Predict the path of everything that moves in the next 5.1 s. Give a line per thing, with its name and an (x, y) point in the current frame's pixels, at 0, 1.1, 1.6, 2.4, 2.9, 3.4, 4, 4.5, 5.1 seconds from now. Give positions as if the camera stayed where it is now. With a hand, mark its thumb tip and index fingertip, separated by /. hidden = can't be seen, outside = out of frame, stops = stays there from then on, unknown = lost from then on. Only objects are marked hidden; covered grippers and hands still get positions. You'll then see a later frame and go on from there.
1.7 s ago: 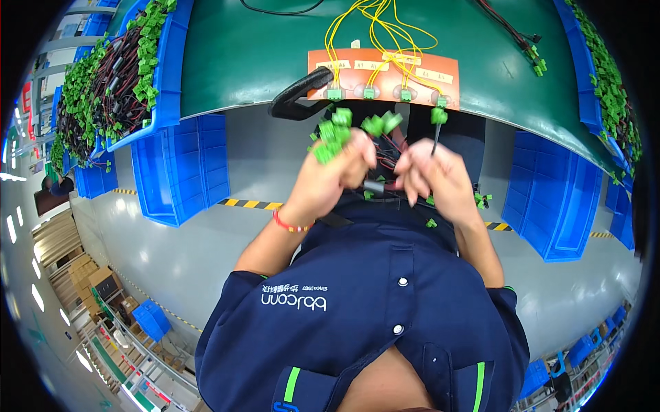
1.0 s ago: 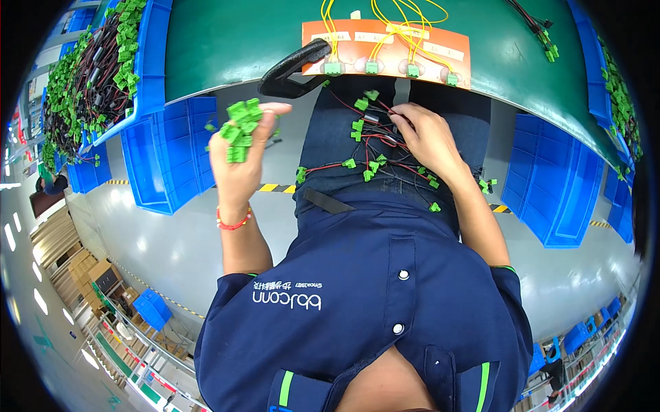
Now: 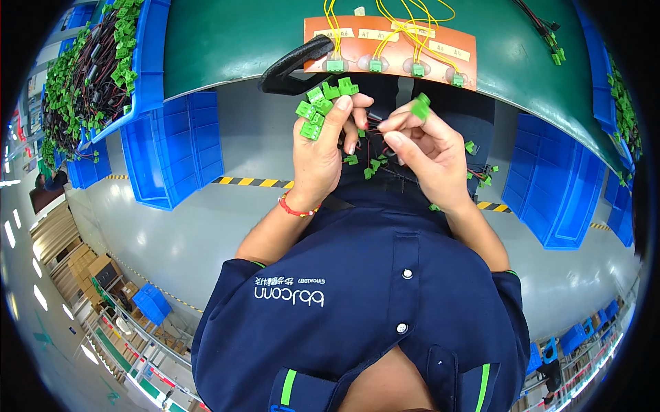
bundle of cables with green connectors: (322, 107) (336, 139) (315, 133) (364, 158) (393, 158) (380, 154) (363, 163) (330, 175) (359, 166)
red-black cable with green connectors: (373, 119) (377, 128) (400, 147) (401, 141) (381, 128) (375, 131) (394, 137) (371, 137) (385, 129)
left hand: (345, 98)/(368, 102) (363, 144)/(367, 136) (343, 129)/(355, 132) (372, 164)/(388, 153) (381, 158)/(407, 143) (394, 162)/(401, 154) (385, 159)/(393, 147) (360, 168)/(361, 157) (384, 171)/(393, 160)
right hand: (390, 140)/(385, 126) (379, 109)/(371, 101) (439, 162)/(437, 148) (480, 164)/(481, 158) (439, 156)/(442, 147) (458, 158)/(448, 163) (424, 114)/(415, 125) (430, 89)/(407, 101) (451, 145)/(413, 124)

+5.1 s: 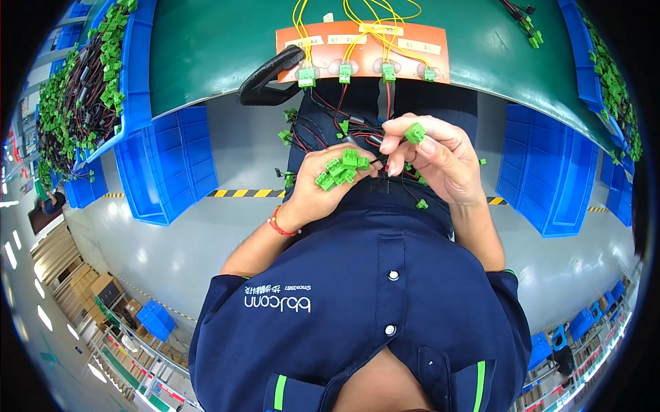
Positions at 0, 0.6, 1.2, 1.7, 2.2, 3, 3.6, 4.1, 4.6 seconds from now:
bundle of cables with green connectors: (340, 170) (273, 128) (313, 142) (287, 112) (303, 107) (312, 150) (53, 260) (102, 52) hidden
red-black cable with green connectors: (361, 131) (356, 128) (354, 161) (354, 160) (356, 152) (360, 181) hidden hidden hidden
left hand: (366, 172)/(374, 160) (294, 107)/(305, 93) (342, 134)/(355, 144) (311, 97)/(334, 92) (333, 91)/(355, 103) (332, 150)/(341, 170) (23, 275)/(32, 264) (109, 4)/(98, 2) unknown
right hand: (425, 140)/(385, 124) (436, 103)/(425, 98) (370, 181)/(355, 149) (502, 132)/(476, 131) (434, 125)/(418, 123) (402, 140)/(400, 158) (354, 203)/(342, 186) (366, 184)/(359, 168) (373, 131)/(377, 116)

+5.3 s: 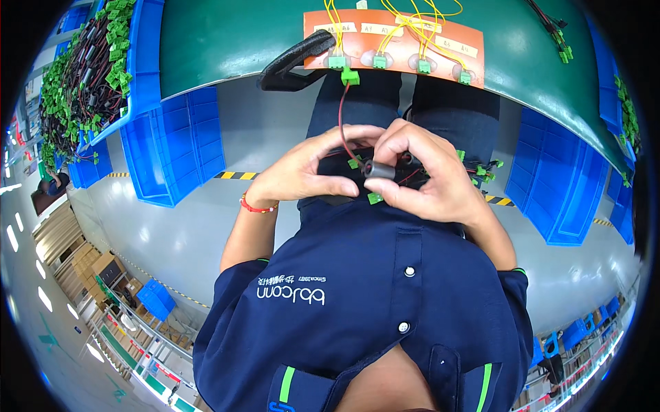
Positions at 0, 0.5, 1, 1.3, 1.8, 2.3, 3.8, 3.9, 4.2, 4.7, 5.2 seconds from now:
red-black cable with green connectors: hidden hidden (373, 118) (373, 118) (370, 111) (455, 132) (393, 169) (395, 167) (412, 175) (415, 151) (413, 154)
red-black cable with green connectors: (381, 171) (381, 125) (415, 141) (374, 187) (378, 172) stops
left hand: (362, 193)/(378, 139) (352, 137)/(351, 135) (361, 159)/(371, 159) (342, 174)/(348, 167) (328, 144)/(357, 128) (371, 159)/(373, 151) (361, 102)/(356, 84) (364, 98)/(367, 85) (410, 98)/(428, 104) (362, 101)/(390, 126) (412, 96)/(420, 102)
right hand: (378, 182)/(388, 162) (375, 135)/(371, 116) (419, 139)/(418, 125) (395, 203)/(391, 184) (371, 109)/(371, 96) (436, 134)/(433, 121) (422, 110)/(402, 94) (436, 110)/(415, 83) (479, 138)/(448, 127) (459, 102)/(443, 87) (454, 102)/(440, 95)

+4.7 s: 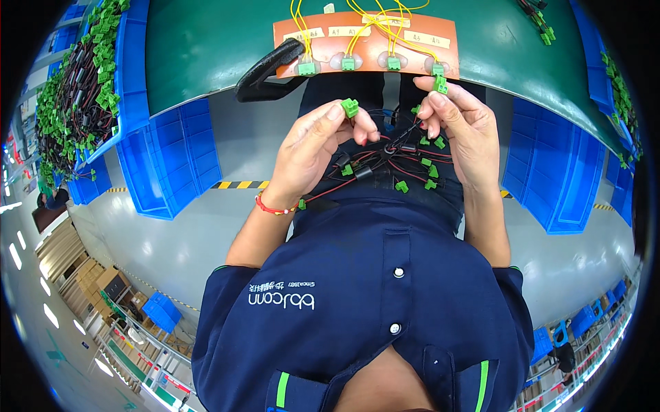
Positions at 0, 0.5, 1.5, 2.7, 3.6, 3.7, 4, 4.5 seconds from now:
red-black cable with green connectors: (391, 149) (390, 152) (398, 142) (369, 147) (365, 138) (365, 134) (363, 131) (357, 129)
left hand: (334, 104)/(366, 127) (385, 94)/(395, 99) (386, 110)/(376, 114) (335, 100)/(357, 86) (344, 87)/(351, 79) (345, 83)/(351, 80) (370, 132)/(373, 113) (307, 92)/(336, 99)
right hand: (435, 96)/(419, 82) (430, 95)/(416, 91) (427, 181)/(431, 174) (424, 204)/(414, 196) (392, 137)/(395, 141) (388, 130)/(392, 134) (378, 129)/(374, 122) (439, 144)/(430, 140)

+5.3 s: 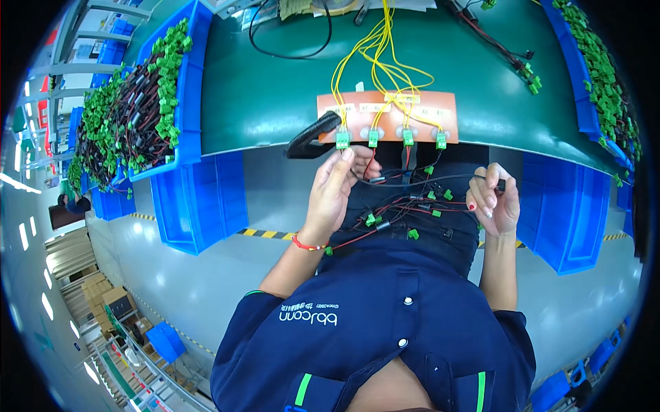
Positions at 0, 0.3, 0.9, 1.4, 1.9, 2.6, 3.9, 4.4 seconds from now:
red-black cable with green connectors: (376, 180) (379, 186) (381, 175) (379, 173) (380, 201) (382, 221) (286, 192) (335, 211)
red-black cable with green connectors: hidden hidden hidden hidden hidden hidden (406, 192) (418, 181)
left hand: (346, 152)/(370, 153) (358, 150)/(380, 154) (368, 146)/(380, 150) (371, 148)/(376, 146) (364, 153)/(384, 162) (348, 218)/(368, 229) (307, 176)/(318, 190) (369, 206)/(377, 178)
right hand: (518, 176)/(490, 186) (491, 166)/(473, 172) (467, 162)/(457, 166) (451, 166)/(441, 165) (443, 159)/(433, 150) (433, 174)/(418, 198) (400, 188)/(393, 178) (421, 154)/(404, 157)

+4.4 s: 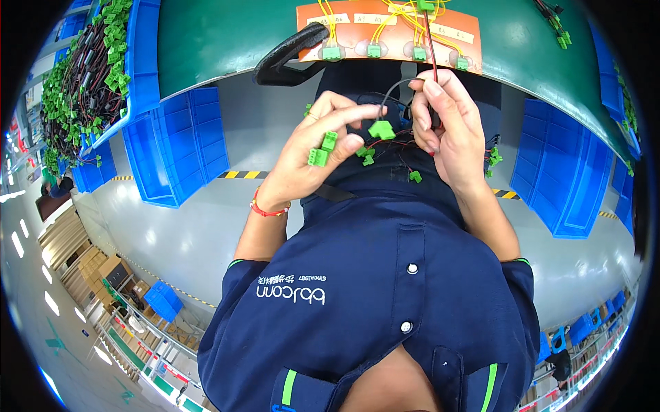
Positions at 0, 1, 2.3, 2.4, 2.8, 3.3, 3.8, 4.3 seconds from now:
red-black cable with green connectors: (323, 149) (292, 114) (305, 112) (310, 115) (320, 124) (352, 112) (324, 123) (290, 114)
red-black cable with green connectors: (431, 115) (388, 123) (380, 99) (371, 116) (362, 111) (395, 107) (381, 134) (371, 127)
left hand: (367, 143)/(377, 108) (314, 93)/(336, 94) (337, 97)/(353, 106) (345, 106)/(358, 115) (352, 118)/(357, 110) (382, 112)/(386, 102) (357, 129)/(363, 129) (320, 100)/(324, 93)
right hand: (435, 82)/(413, 85) (404, 82)/(382, 83) (417, 131)/(398, 105) (407, 119)/(399, 102) (383, 79)/(367, 79) (410, 106)/(392, 122) (461, 115)/(422, 110) (420, 105)/(395, 130)

